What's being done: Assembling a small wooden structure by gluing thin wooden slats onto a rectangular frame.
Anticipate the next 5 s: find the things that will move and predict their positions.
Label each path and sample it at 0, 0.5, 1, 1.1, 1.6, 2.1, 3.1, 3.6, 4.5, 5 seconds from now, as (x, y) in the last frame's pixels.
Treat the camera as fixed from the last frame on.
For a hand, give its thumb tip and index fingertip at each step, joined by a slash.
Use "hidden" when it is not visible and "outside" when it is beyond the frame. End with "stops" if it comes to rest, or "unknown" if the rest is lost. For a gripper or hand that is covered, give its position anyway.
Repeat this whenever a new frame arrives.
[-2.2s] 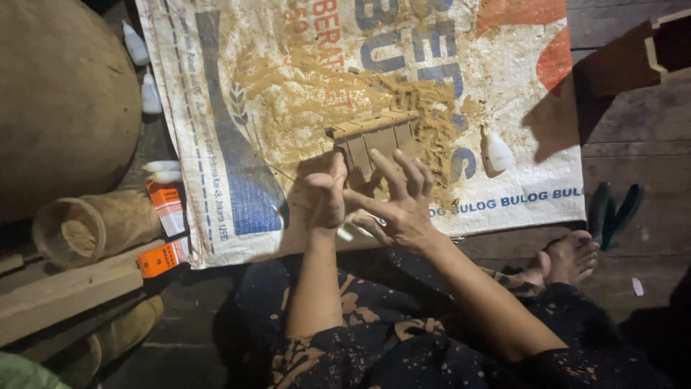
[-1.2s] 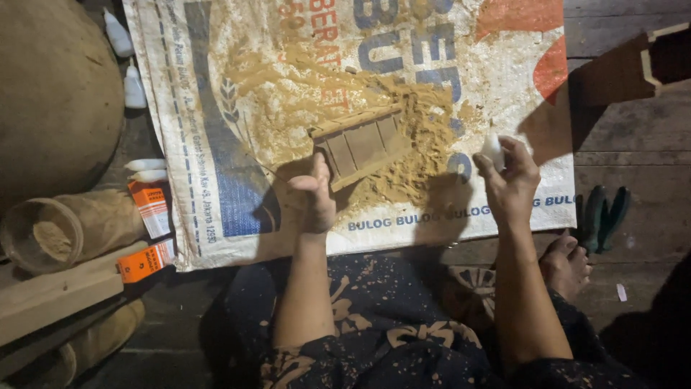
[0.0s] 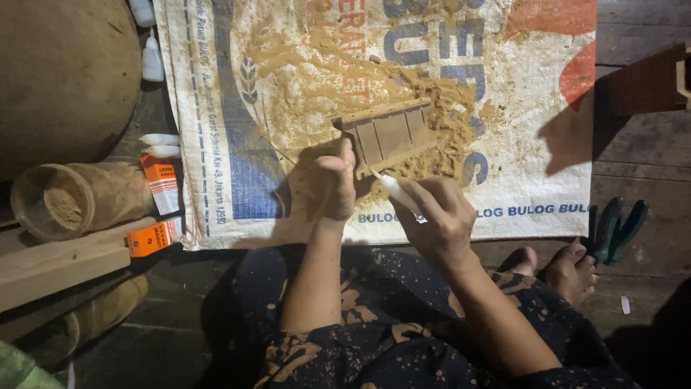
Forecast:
white glue bottle: (398, 193) (387, 196) (385, 197) (385, 196) (387, 196) (396, 193) (414, 188) (425, 185) (440, 181) (445, 178)
left hand: (341, 144)/(358, 119) (356, 164)/(354, 142) (335, 148)/(362, 120) (340, 154)/(359, 130) (350, 157)/(355, 133) (344, 156)/(356, 137) (337, 167)/(338, 149) (338, 163)/(345, 142) (343, 166)/(341, 144) (344, 167)/(342, 146)
right hand: (402, 194)/(402, 184) (394, 198)/(391, 188) (393, 200)/(389, 191) (392, 201)/(389, 191) (393, 201)/(391, 191) (401, 199)/(401, 190) (414, 190)/(417, 182) (424, 186)/(426, 179) (433, 179)/(439, 173) (440, 177)/(447, 170)

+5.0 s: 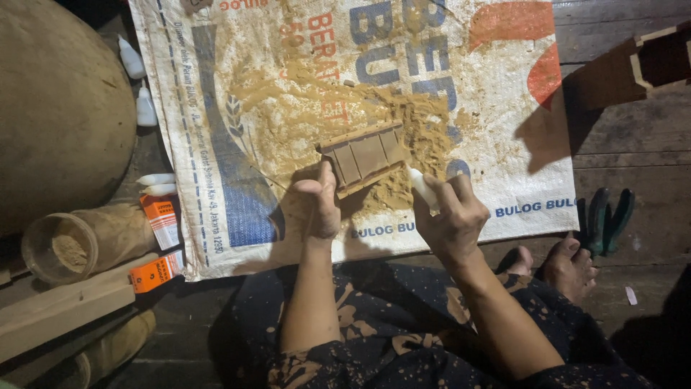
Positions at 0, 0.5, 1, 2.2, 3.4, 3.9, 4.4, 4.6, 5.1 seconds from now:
small square wooden frame: (363, 158) (363, 159) (287, 134) (322, 152) (354, 177) (357, 177) (365, 184) (371, 184) (380, 184)
white glue bottle: (422, 187) (435, 180) (503, 152) (518, 155) stops
left hand: (334, 185)/(330, 165) (328, 185)/(326, 169) (316, 167)/(304, 156) (337, 183)/(331, 178) (362, 207)/(334, 136) (364, 210)/(335, 138) (377, 224)/(343, 146) (379, 221)/(347, 149) (377, 222)/(348, 155)
right hand: (420, 186)/(424, 179) (428, 181)/(437, 174) (495, 158)/(511, 146) (457, 158)/(462, 149) (393, 154)/(393, 151) (388, 156)/(388, 151) (389, 156)/(390, 145) (402, 156)/(393, 144) (392, 152)/(389, 140)

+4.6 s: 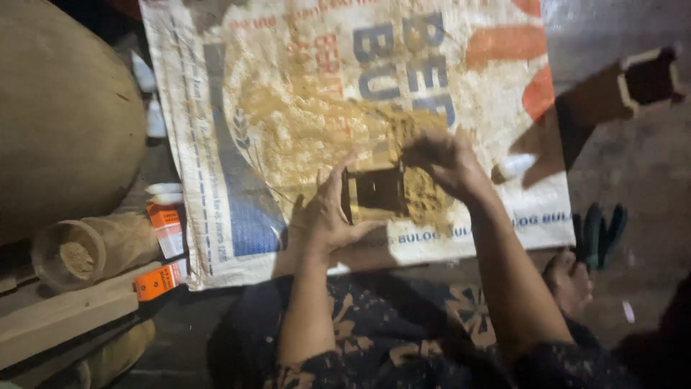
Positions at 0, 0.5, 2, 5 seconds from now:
right hand: (407, 165)/(398, 153) (397, 161)/(394, 150) (435, 196)/(432, 178) (454, 171)/(452, 163)

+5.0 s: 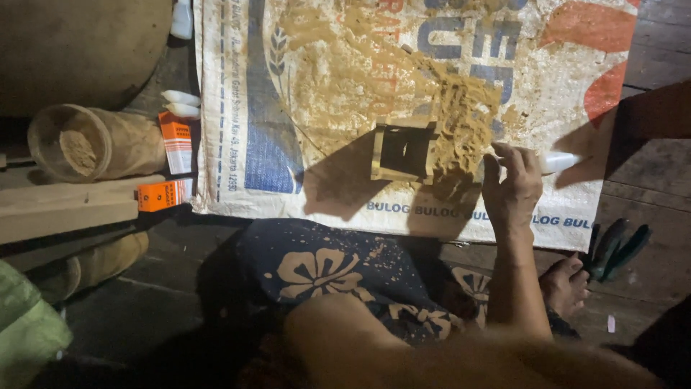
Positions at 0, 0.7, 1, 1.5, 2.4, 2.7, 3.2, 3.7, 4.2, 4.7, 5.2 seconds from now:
small square wooden frame: (403, 152) (390, 156) (413, 162) (398, 159) (411, 162) (408, 157) (398, 143) (399, 146) (398, 143) (402, 140) (402, 137)
right hand: (492, 155)/(493, 145) (459, 176)/(465, 169) (467, 143)/(472, 146) (424, 128)/(421, 133) (471, 127)/(469, 127) (471, 171)/(469, 171) (453, 171)/(457, 168) (440, 167)/(448, 161) (455, 175)/(461, 171) (457, 159)/(455, 161) (463, 178)/(448, 169)

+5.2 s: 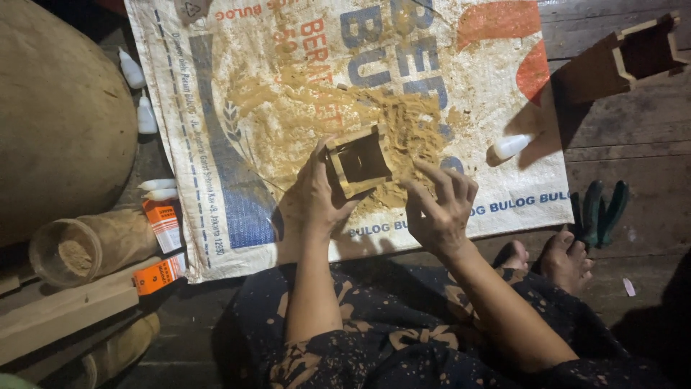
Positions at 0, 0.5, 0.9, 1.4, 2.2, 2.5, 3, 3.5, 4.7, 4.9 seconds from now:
left hand: (373, 194)/(330, 138) (374, 194)/(332, 136) (372, 199)/(332, 129) (373, 189)/(340, 137) (371, 193)/(338, 131) (358, 180)/(337, 131) (367, 201)/(336, 129) stops
right hand: (418, 185)/(401, 182) (420, 178)/(417, 177) (416, 170)/(417, 175) (370, 180)/(373, 177) (383, 186)/(387, 183) (355, 194)/(364, 189) (362, 176)/(364, 169) (427, 181)/(428, 176) (397, 180)/(399, 176) (392, 172)/(397, 168)

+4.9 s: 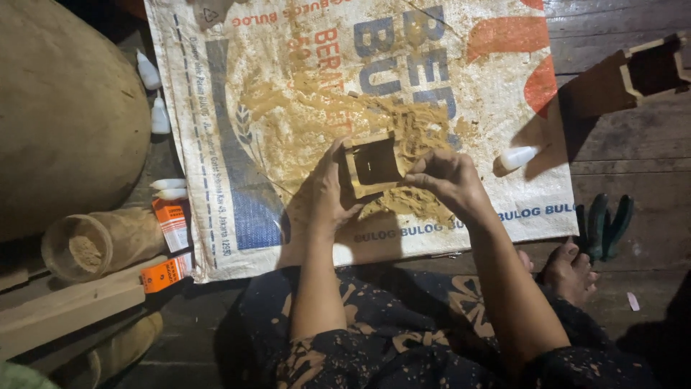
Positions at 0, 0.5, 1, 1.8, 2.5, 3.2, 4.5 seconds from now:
white glue bottle: (518, 158) (518, 158) (518, 158) (521, 158) (497, 157) (573, 72) (440, 198)
right hand: (403, 179)/(408, 175) (422, 175)/(422, 169) (424, 184)/(429, 182) (518, 161)/(536, 165) (492, 163)/(507, 152) (568, 84)/(567, 60) (437, 199)/(438, 189)

